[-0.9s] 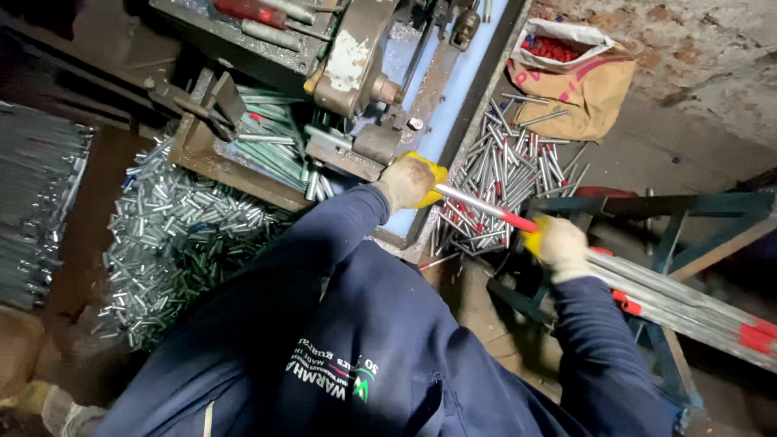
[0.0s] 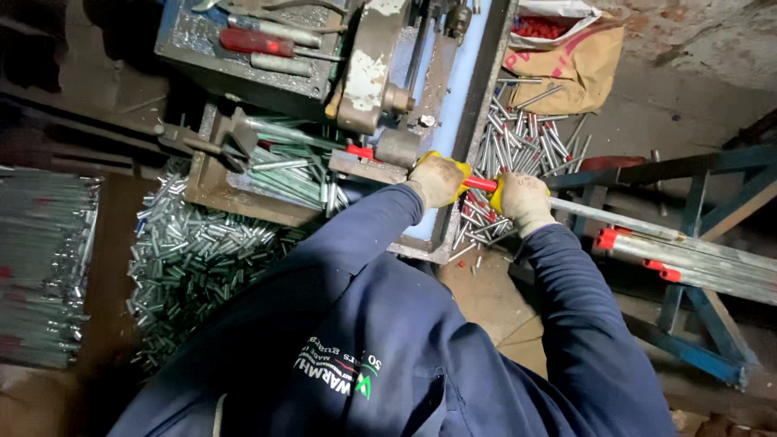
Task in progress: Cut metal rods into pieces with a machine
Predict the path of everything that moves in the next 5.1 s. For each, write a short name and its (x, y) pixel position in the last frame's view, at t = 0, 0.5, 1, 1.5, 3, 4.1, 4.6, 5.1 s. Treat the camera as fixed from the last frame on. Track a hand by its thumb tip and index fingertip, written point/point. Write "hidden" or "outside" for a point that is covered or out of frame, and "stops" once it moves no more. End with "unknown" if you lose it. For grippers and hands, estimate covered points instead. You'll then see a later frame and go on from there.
long metal rod with red markings: (461, 178) (471, 176) (468, 194) (463, 178) (414, 164) (416, 181) (411, 165) (469, 173)
right hand: (498, 183)/(502, 186) (520, 195)/(537, 187) (551, 216)/(554, 220) (558, 197)/(556, 203) (496, 180)/(500, 183) (530, 217)/(539, 215) (539, 200)/(541, 200) (535, 196)/(546, 193)

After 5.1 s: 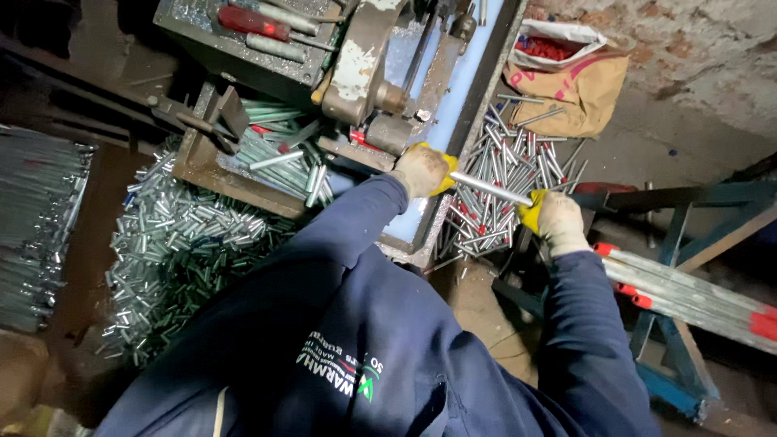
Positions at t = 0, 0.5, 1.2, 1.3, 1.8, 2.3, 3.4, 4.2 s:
long metal rod with red markings: (459, 177) (375, 160) (359, 141) (358, 142) (360, 136) (355, 137) (420, 155) (413, 157)
short red-tipped metal rod piece: hidden hidden hidden hidden hidden hidden (296, 106) (296, 163)
left hand: (454, 181)/(442, 172) (462, 201)/(451, 168) (466, 187)/(454, 148) (466, 188)/(455, 148) (468, 180)/(459, 139) (456, 181)/(449, 137) (279, 79)/(292, 93) (283, 144)/(295, 145)
right hand: (521, 207)/(533, 205) (449, 205)/(456, 190) (425, 177)/(431, 172) (421, 177)/(427, 173) (426, 179)/(431, 177) (429, 175)/(433, 175) (438, 178)/(450, 169) (416, 182)/(430, 150)

